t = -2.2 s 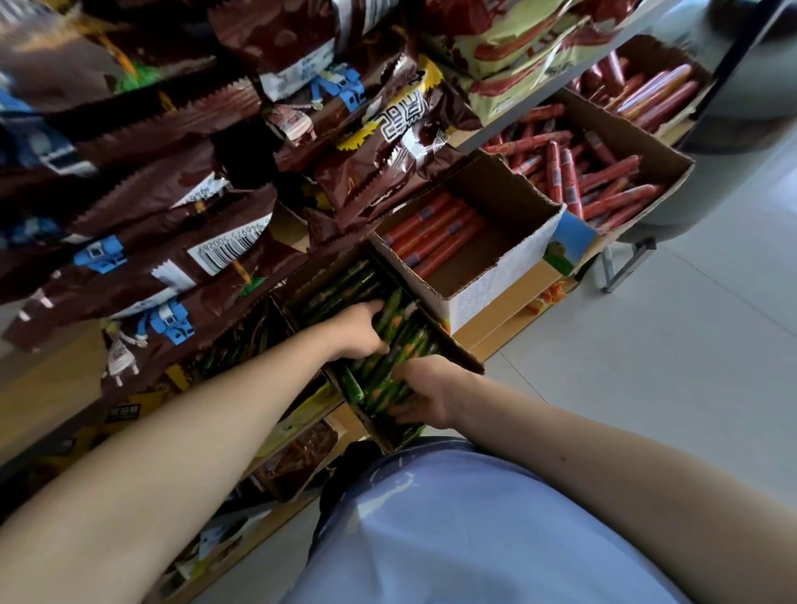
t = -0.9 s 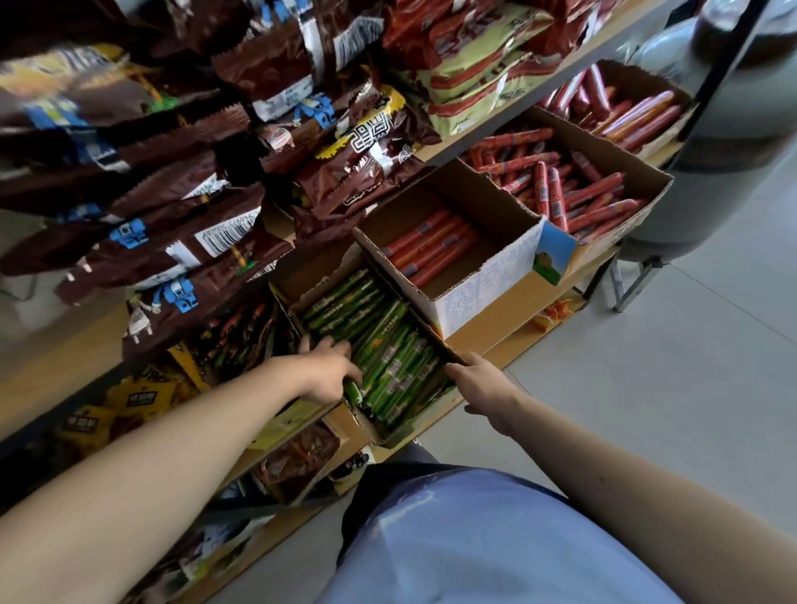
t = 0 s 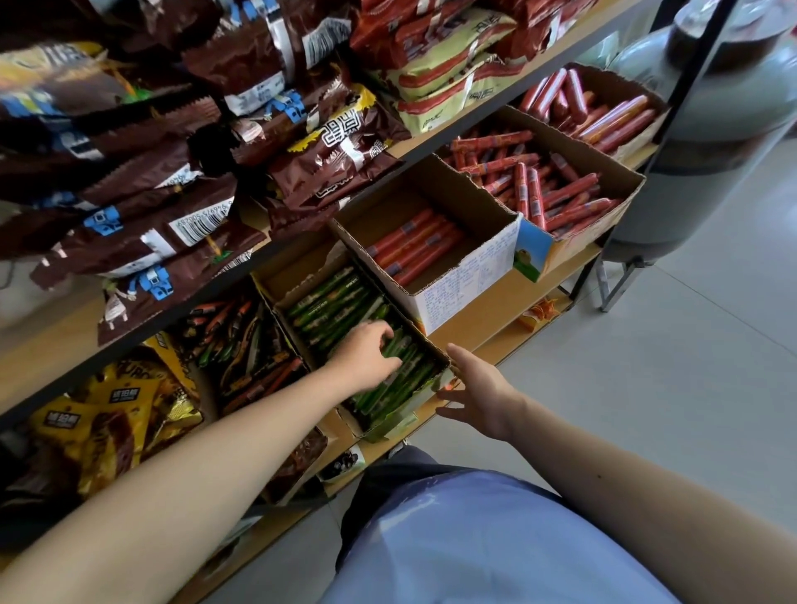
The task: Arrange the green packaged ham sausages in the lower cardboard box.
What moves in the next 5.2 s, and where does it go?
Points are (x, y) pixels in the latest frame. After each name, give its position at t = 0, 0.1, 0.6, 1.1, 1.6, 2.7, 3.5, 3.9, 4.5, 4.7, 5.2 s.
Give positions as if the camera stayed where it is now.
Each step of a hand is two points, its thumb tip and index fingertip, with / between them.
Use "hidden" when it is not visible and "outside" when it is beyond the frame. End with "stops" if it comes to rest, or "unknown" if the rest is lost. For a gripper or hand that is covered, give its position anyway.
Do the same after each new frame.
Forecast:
left hand: (399, 358)/(388, 328) (396, 359)/(367, 306) (352, 336)/(352, 317) (347, 376)/(383, 331) (375, 399)/(367, 325) (393, 387)/(399, 354) (405, 371)/(391, 338) (408, 384)/(406, 361) (386, 360)/(363, 324) (398, 390)/(385, 371) (392, 368)/(382, 350)
right hand: (448, 348)/(437, 361) (447, 348)/(435, 361) (436, 351)/(429, 363) (435, 350)/(427, 365) (432, 353)/(430, 364) (424, 370)/(426, 365) (425, 370)/(427, 365) (428, 370)/(426, 364) (432, 370)/(426, 368) stops

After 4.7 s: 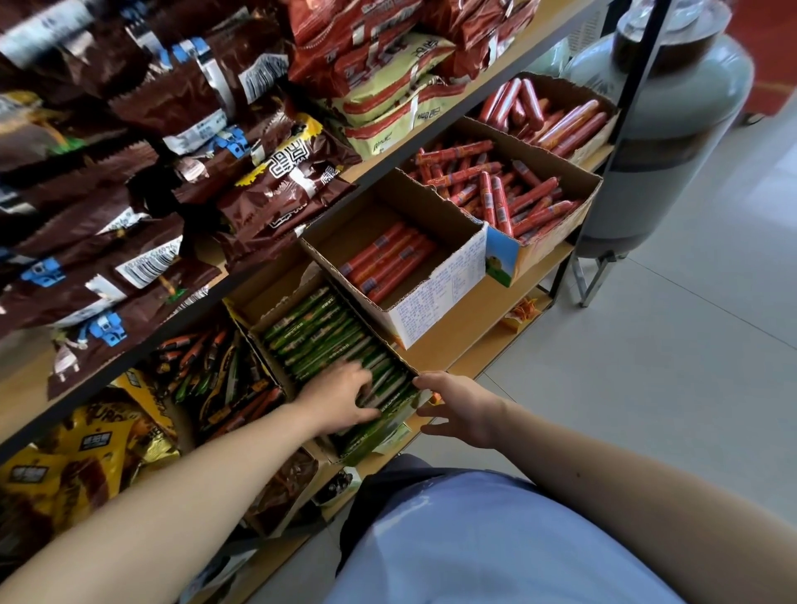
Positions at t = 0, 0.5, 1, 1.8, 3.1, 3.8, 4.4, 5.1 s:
left hand: (380, 408)/(366, 389) (373, 386)/(362, 368) (383, 416)/(383, 408) (376, 399)/(369, 377) (329, 323)/(300, 300) (332, 325)/(301, 307) (340, 368)/(353, 348) (341, 385)/(355, 361)
right hand: (415, 383)/(407, 385) (415, 383)/(409, 384) (415, 384)/(409, 384) (415, 381)/(410, 385) (409, 359)/(407, 383) (412, 354)/(405, 383) (405, 358)/(399, 380) (402, 370)/(388, 395)

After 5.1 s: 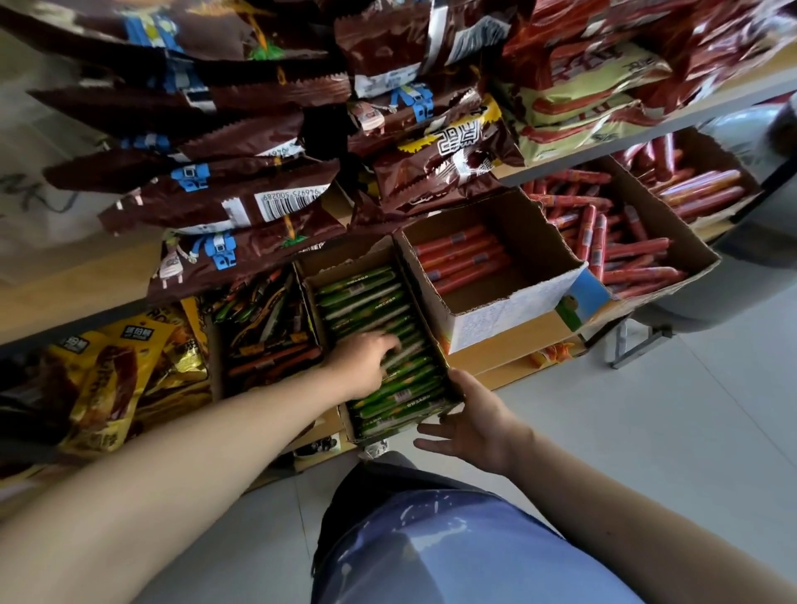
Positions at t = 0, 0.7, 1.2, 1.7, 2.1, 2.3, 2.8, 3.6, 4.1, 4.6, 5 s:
left hand: (377, 367)/(397, 349) (347, 348)/(373, 328) (377, 360)/(377, 327) (361, 390)/(366, 385) (394, 409)/(397, 395) (389, 410)/(414, 389) (387, 406)/(405, 400) (350, 392)/(407, 376) (387, 409)/(409, 374) (403, 392)/(401, 371) (392, 398)/(397, 378)
right hand: (446, 378)/(425, 397) (444, 380)/(427, 400) (437, 368)/(427, 387) (435, 366)/(426, 381) (435, 365)/(422, 381) (435, 368)/(423, 383) (435, 366)/(421, 380) (437, 367)/(426, 381) stops

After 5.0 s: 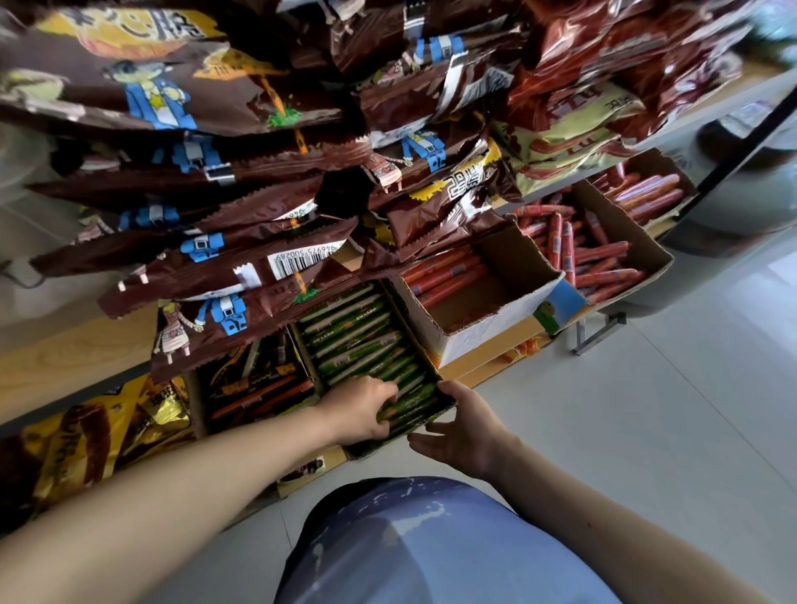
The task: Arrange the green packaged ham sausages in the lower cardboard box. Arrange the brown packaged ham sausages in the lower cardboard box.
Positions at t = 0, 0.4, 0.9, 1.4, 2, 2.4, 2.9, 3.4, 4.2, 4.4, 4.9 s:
green cardboard sausage box: (369, 361) (367, 360) (369, 362) (366, 365) (341, 349) (333, 332) (339, 341) stops
dark cardboard box of brown sausages: (255, 380) (255, 380) (255, 380) (255, 380) (248, 381) (250, 397) (248, 426) (253, 425) (252, 438) stops
bunch of green sausages: (401, 394) (399, 393) (396, 397) (330, 344) stops
green wrapped sausage: hidden hidden hidden hidden hidden hidden hidden (277, 401) (220, 414) (236, 430) (333, 347)
left hand: (391, 420)/(392, 400) (403, 411)/(395, 390) (379, 431)/(381, 403) (364, 382)/(366, 372) (271, 426)/(268, 416) (259, 460)/(283, 454) (271, 507)/(289, 497) (261, 421)/(212, 390) (205, 424)/(202, 418) (166, 410)/(181, 403) (242, 407)/(237, 393)
right hand: (434, 389)/(425, 404) (430, 387)/(423, 401) (433, 390)/(428, 404) (421, 380)/(400, 392) (372, 342)/(356, 357) (363, 332)/(354, 346) (330, 402)/(340, 428) (325, 400)/(334, 433) (327, 368)/(338, 360) (270, 418)/(237, 383) (319, 372)/(318, 353)

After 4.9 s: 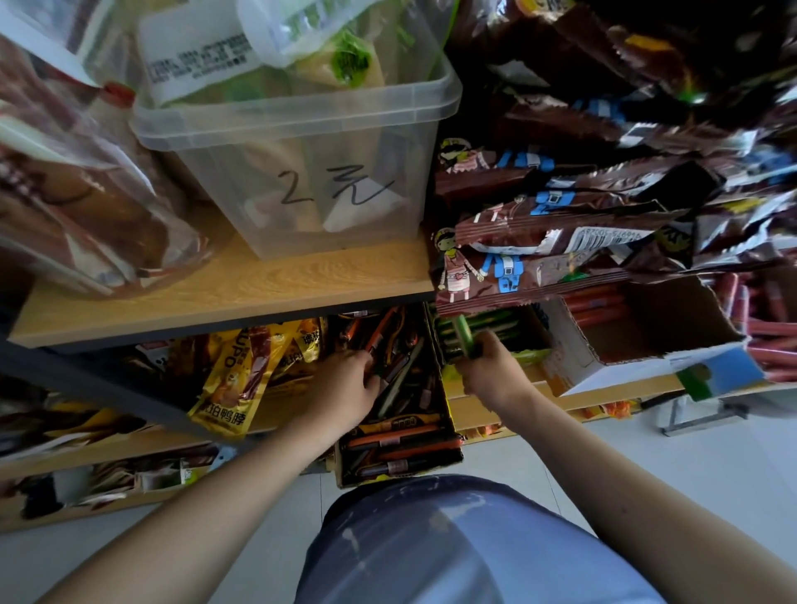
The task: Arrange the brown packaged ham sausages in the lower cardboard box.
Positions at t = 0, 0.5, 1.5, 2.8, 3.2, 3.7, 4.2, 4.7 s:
green wrapped sausage: (467, 342) (467, 378) (470, 369) (504, 352) (482, 335) (495, 335) hidden hidden
green wrapped sausage: hidden (379, 366) (492, 374) (513, 358) (488, 343) (495, 346) hidden hidden
green wrapped sausage: (400, 379) (400, 379) (400, 379) (484, 338) (471, 327) (493, 329) hidden hidden
left hand: (378, 371)/(372, 357) (380, 370)/(373, 351) (405, 394)/(388, 391) (480, 347)/(466, 327) (450, 337)/(450, 316) (464, 340)/(467, 324) (442, 339)/(451, 331) (481, 331)/(502, 314)
right hand: (461, 361)/(460, 343) (444, 376)/(446, 381) (480, 350)/(467, 352) (498, 334)/(486, 334) (500, 338)/(494, 332) (529, 380)/(530, 375) (476, 391)/(471, 403) (523, 393)/(501, 407)

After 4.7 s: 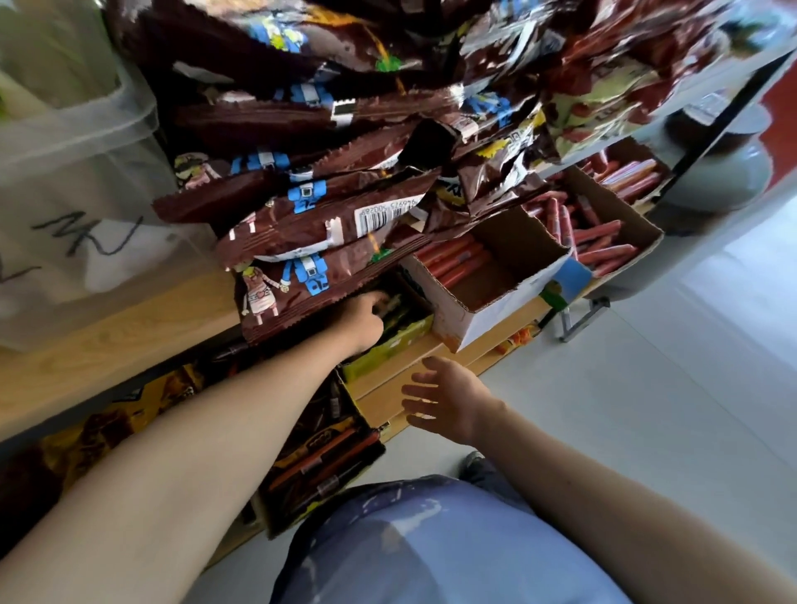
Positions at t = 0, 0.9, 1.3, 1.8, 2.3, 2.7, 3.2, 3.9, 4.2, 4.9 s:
dark cardboard box of brown sausages: (305, 438) (305, 438) (293, 420) stops
bunch of brown and orange sausages: (318, 458) (318, 458) (318, 458) (329, 457) (327, 445) (325, 430) (257, 417) (230, 434) (211, 428) (251, 422)
brown wrapped sausage: hidden hidden (336, 401) (336, 401) (336, 401) (338, 412) (339, 426) (296, 427) (284, 418) (271, 400)
left hand: (368, 319)/(384, 296) (282, 403)/(290, 384) (283, 393)/(270, 360) (316, 488)/(330, 418) (334, 467)/(319, 420) (331, 477)/(326, 421) (286, 417)/(282, 396) (265, 432)/(266, 412) (236, 406)/(239, 401) (279, 376)/(287, 376)
right hand: (421, 363)/(407, 383) (353, 396)/(360, 415) (366, 419)/(358, 419) (353, 424)/(379, 425) (358, 425)/(361, 401) (353, 403)/(341, 391) (346, 405)/(313, 398) (312, 413)/(321, 403) (306, 410)/(325, 413) (258, 430)/(290, 427)

